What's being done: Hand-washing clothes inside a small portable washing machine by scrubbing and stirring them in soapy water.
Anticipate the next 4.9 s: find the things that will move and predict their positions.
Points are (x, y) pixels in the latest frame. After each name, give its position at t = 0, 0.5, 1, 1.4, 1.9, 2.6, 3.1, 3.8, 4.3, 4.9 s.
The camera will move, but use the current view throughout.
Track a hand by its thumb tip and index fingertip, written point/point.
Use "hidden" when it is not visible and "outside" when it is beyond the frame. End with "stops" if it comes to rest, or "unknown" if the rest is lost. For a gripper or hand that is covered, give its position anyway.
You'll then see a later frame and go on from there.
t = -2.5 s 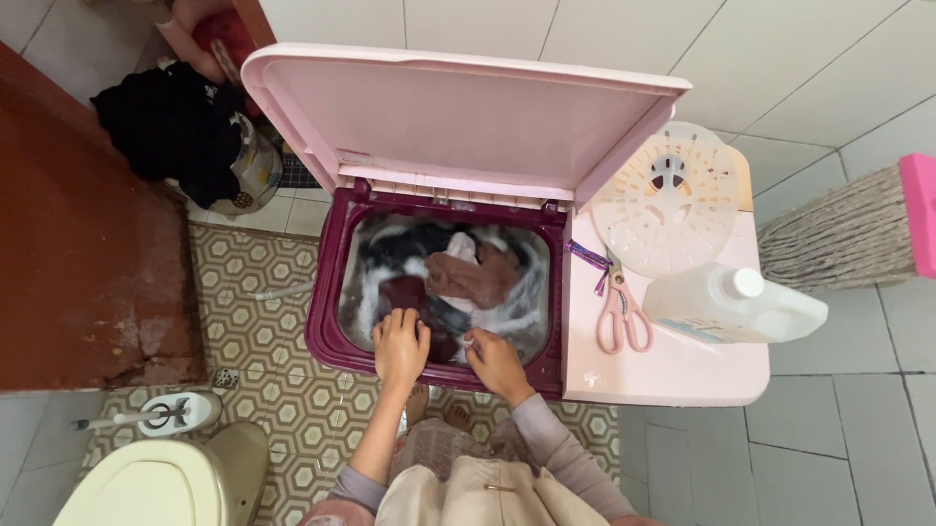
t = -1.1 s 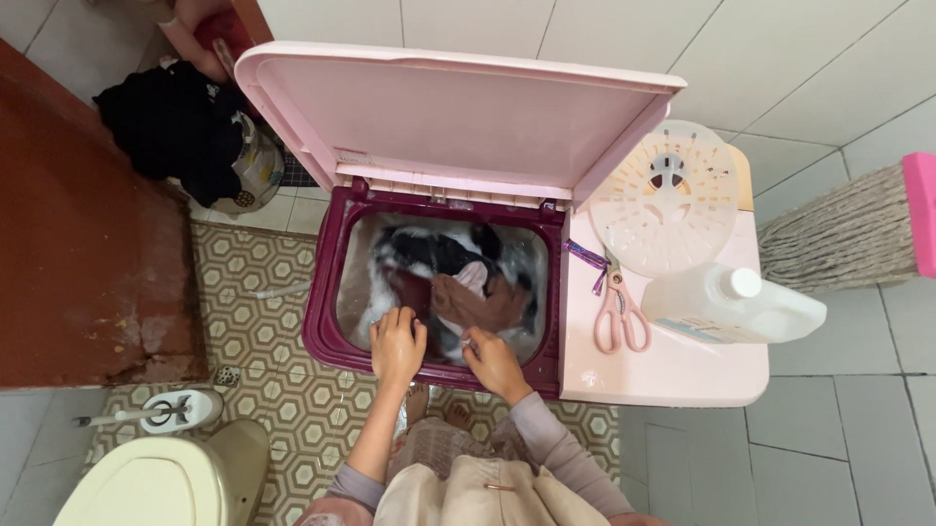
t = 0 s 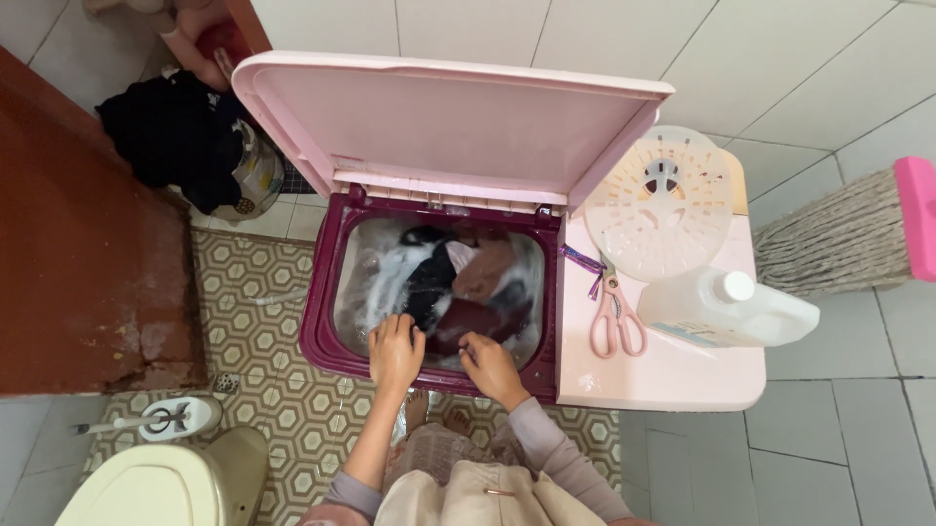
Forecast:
brown garment: (486, 267) (486, 267) (486, 267) (486, 267) (486, 267) (486, 267) (486, 267) (486, 267) (455, 277) (473, 273)
pale lilac garment: (461, 256) (461, 256) (461, 256) (461, 256) (461, 256) (461, 256) (461, 256) (461, 256) (428, 212) (455, 223)
right hand: (461, 354)/(459, 345) (458, 355)/(459, 354) (458, 358)/(455, 350) (455, 353)/(457, 347) (451, 351)/(455, 347) (455, 348)/(462, 350) (457, 348)/(462, 345) (450, 347)/(456, 335) (452, 298)/(466, 253) (469, 309)/(473, 285)

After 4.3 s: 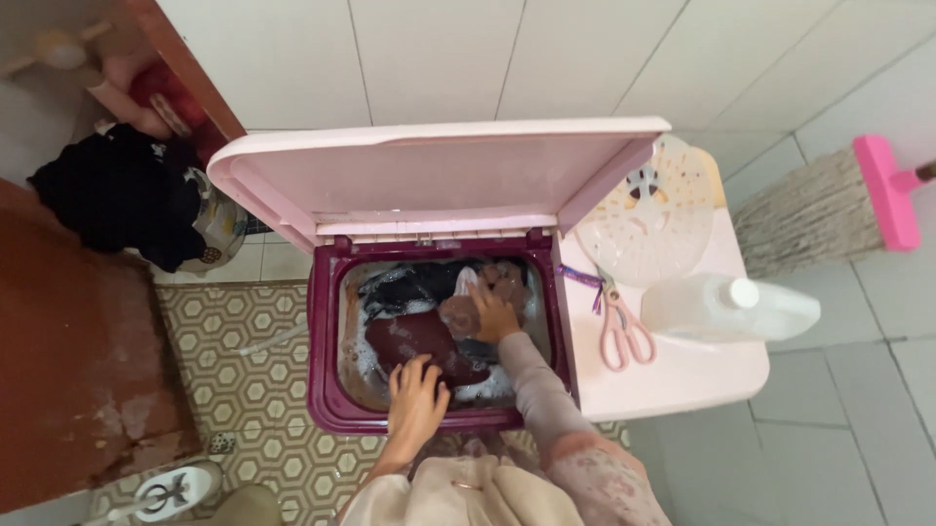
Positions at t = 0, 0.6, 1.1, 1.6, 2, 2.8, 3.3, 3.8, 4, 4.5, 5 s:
brown garment: (468, 311) (495, 314) (514, 300) (518, 274) stops
pale lilac garment: (467, 282) (498, 301) (548, 236) (478, 256) (478, 256) (478, 256) (478, 256) (475, 353) (415, 274) stops
black garment: (409, 289) (409, 289) (435, 288) (464, 302) (509, 296) (509, 296) (505, 312) (469, 294) (443, 308) (476, 306) (476, 306)
left hand: (442, 384)/(440, 374) (443, 371)/(437, 361) (446, 335)/(426, 299) (446, 356)/(437, 338) (448, 373)/(444, 365) (453, 376)/(442, 359) (446, 399)/(443, 388) (448, 335)/(442, 317) (437, 351)/(428, 334) (455, 367)/(450, 346) (454, 367)/(450, 350)
right hand: (462, 327)/(468, 280) (485, 339)/(484, 314) (507, 311)/(511, 284) (495, 375)/(496, 350) (486, 382)/(479, 367) (485, 379)/(479, 358) stops

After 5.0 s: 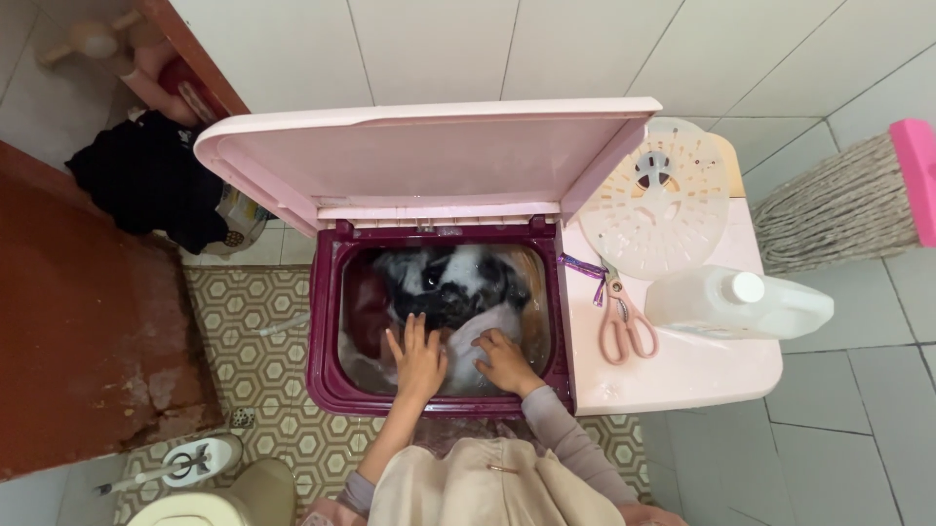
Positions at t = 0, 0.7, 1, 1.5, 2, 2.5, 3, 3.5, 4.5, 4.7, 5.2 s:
pale lilac garment: (480, 336) (480, 336) (480, 336) (480, 336) (480, 336) (480, 336) (480, 336) (419, 299) (441, 238) (440, 294) (470, 297)
black garment: (450, 286) (435, 307) (441, 309) (447, 297) (478, 251) (474, 290) (462, 284) (363, 334) stops
orange and white striped garment: hidden (371, 271) (371, 271) (371, 271) (371, 271) (402, 350) (393, 328) (380, 268) (317, 302) (301, 279) (338, 261)
left hand: (442, 352)/(439, 334) (432, 343)/(424, 298) (445, 376)/(426, 326) (455, 286)/(448, 272) (471, 225)/(462, 204) (387, 313)/(356, 317) (391, 314)/(386, 306) (420, 289)/(411, 274) (366, 322)/(359, 305) (365, 295)/(360, 278) (368, 270)/(357, 249)
right hand: (474, 362)/(471, 346) (476, 367)/(476, 350) (477, 367)/(475, 351) (473, 367)/(470, 352) (485, 340)/(492, 305) (480, 353)/(481, 328) (493, 314)/(491, 279) (426, 337)/(416, 301) (503, 204)/(499, 214) (470, 304)/(464, 268) (405, 305)/(399, 305)

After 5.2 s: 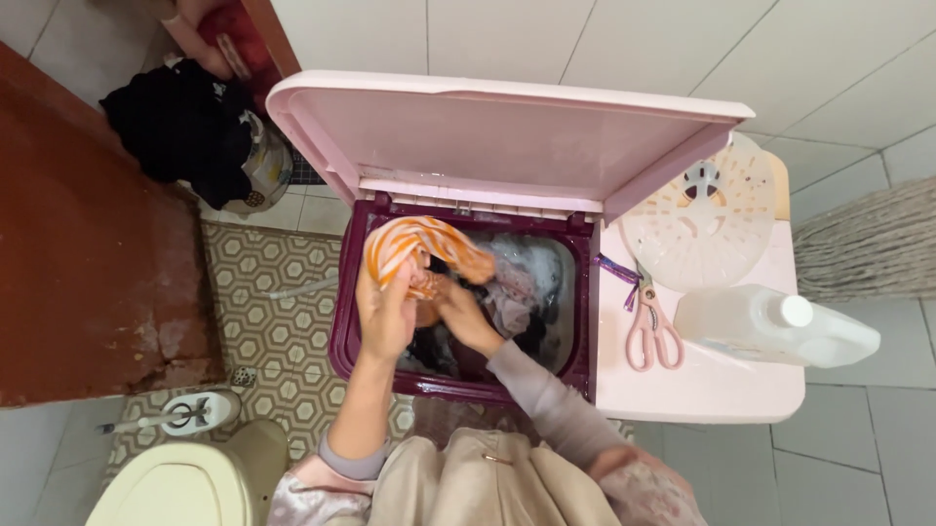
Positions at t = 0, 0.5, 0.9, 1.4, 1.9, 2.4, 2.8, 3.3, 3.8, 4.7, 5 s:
pale lilac garment: (509, 297) (509, 297) (509, 297) (509, 297) (509, 297) (509, 297) (509, 297) (509, 297) (509, 297) (499, 264) (480, 266)
orange and white striped garment: (417, 248) (489, 267) (481, 277) (487, 285) (402, 279) stops
bright blue garment: hidden (434, 331) (399, 244) stops
left hand: (409, 256)/(401, 233) (445, 289)/(450, 277) (465, 324)/(455, 307) (438, 349)/(434, 340) (440, 347)/(430, 339) (439, 345)/(429, 339) (440, 346)/(430, 340) (440, 347)/(432, 342) (441, 346)/(433, 343) (444, 350)/(437, 343) (435, 352)/(430, 346)
right hand: (428, 293)/(421, 292) (532, 262)/(525, 240) (517, 296)/(516, 273) (493, 352)/(492, 311) (484, 347)/(479, 331) (489, 351)/(481, 335) (489, 354)/(481, 339) (488, 356)/(482, 341) (488, 351)/(484, 332) (462, 298)/(459, 283) (489, 279)/(519, 238)

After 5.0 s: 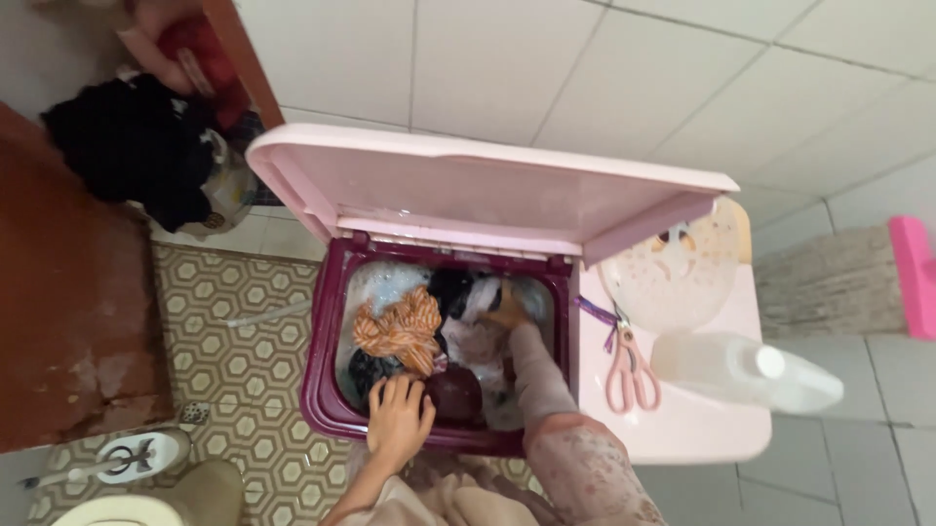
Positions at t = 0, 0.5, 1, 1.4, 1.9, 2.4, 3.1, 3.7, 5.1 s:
pale lilac garment: (480, 314) (464, 353) (457, 348) (492, 335) (477, 355) stops
right hand: (476, 312)/(505, 271) (444, 368)/(452, 348) (435, 344)/(443, 336) (477, 353)/(482, 329) (468, 399)/(467, 385) (469, 390)/(466, 377) (475, 380)/(473, 364) (482, 371)/(478, 359) (477, 377)/(473, 368)

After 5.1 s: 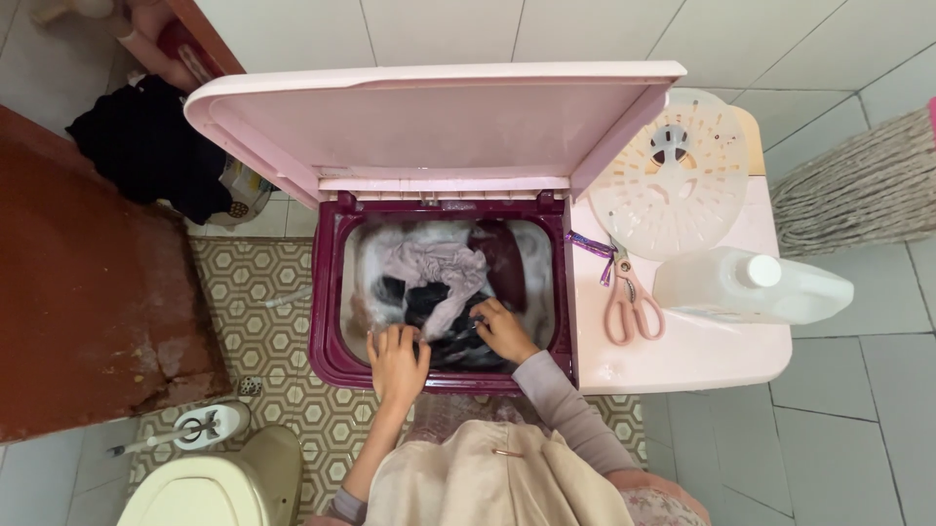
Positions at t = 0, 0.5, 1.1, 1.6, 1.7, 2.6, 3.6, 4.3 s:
pale lilac garment: (439, 275) (439, 275) (439, 275) (477, 282) (484, 263) (496, 233) stops
black garment: (446, 321) (446, 321) (446, 321) (447, 283) (451, 284) (466, 276) (423, 258) (422, 251)
maroon garment: (500, 263) (500, 263) (500, 263) (500, 263) (500, 263) (500, 263) (501, 296) (499, 277)
left hand: (423, 340)/(414, 334) (424, 345)/(417, 336) (426, 347)/(416, 336) (429, 331)/(418, 300) (431, 320)/(421, 286) (457, 294)/(445, 281) (453, 292)/(456, 278) (452, 254)/(448, 250)
right hand: (475, 323)/(470, 315) (477, 320)/(473, 309) (473, 328)/(471, 321) (500, 302)/(507, 285) (497, 303)/(502, 285) (480, 313)/(486, 287) (490, 329)/(500, 310) (486, 330)/(485, 306)

